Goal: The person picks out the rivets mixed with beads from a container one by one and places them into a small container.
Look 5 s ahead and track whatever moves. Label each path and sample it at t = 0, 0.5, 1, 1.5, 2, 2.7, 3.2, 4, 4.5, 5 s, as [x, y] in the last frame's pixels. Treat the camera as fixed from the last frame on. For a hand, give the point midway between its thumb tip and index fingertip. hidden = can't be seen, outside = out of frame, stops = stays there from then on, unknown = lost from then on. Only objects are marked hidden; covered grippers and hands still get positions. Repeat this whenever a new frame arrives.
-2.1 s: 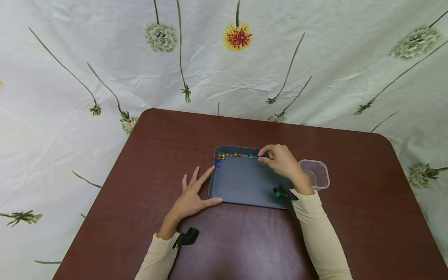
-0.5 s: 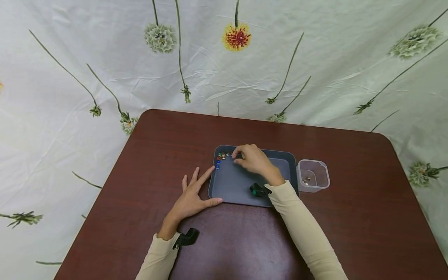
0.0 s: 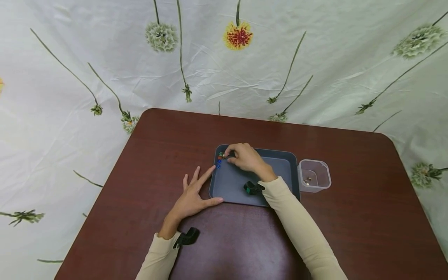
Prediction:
small gold rivet: [224, 156] [224, 158] hidden hidden hidden [226, 156] [229, 155] [248, 146] [269, 145] [289, 146]
right hand: [217, 158] [215, 157] [215, 159] [215, 161] [215, 160] [217, 158] [221, 155] [239, 146] [260, 146] [280, 147]

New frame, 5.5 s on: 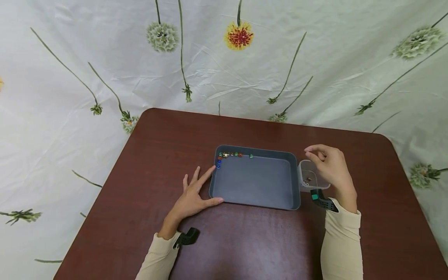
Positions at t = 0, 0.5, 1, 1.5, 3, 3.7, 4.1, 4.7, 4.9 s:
small gold rivet: [305, 151] [313, 162] [315, 169] [316, 169] [307, 172] stops
right hand: [296, 152] [304, 163] [306, 170] [306, 171] [304, 169] [293, 165] [284, 163] [272, 162] [268, 162]

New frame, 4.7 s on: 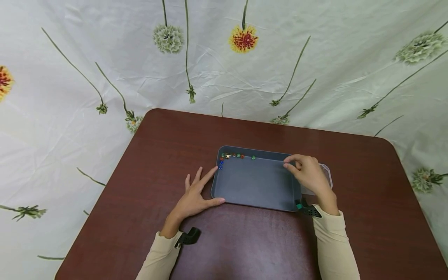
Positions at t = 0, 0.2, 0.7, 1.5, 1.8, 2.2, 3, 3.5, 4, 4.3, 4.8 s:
right hand: [274, 164] [271, 163] [260, 163] [241, 161] [234, 162] [225, 160] [218, 156] stops

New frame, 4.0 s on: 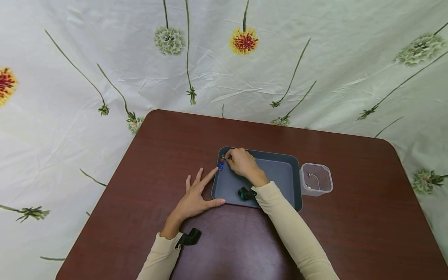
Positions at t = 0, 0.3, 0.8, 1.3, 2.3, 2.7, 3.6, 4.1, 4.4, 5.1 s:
small gold rivet: hidden hidden hidden [229, 158] [232, 157] [238, 153] [256, 146] [266, 145] [274, 146] [297, 150]
right hand: [217, 159] [217, 158] [218, 159] [220, 159] [223, 157] [229, 154] [247, 146] [258, 145] [265, 146] [288, 151]

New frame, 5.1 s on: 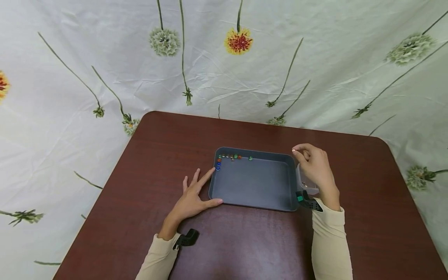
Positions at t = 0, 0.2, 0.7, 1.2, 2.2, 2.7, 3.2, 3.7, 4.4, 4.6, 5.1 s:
small gold rivet: [293, 149] [298, 151] [307, 158] [311, 165] [303, 177] stops
right hand: [284, 150] [289, 152] [298, 159] [301, 166] [303, 169] [303, 169] [299, 169] [291, 167] [276, 161] [272, 160] [258, 157]

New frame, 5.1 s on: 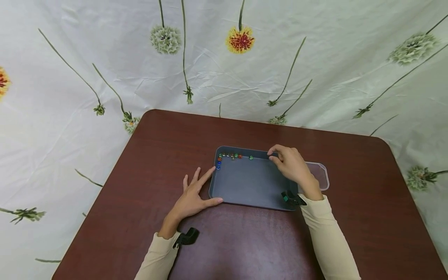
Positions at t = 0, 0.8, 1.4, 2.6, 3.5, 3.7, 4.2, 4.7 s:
small gold rivet: [233, 158] [233, 158] hidden [234, 158] [236, 158] [237, 157] [241, 157] [250, 154]
right hand: [259, 156] [236, 157] [224, 159] [225, 159] [227, 158] [228, 157] [232, 157] [241, 155]

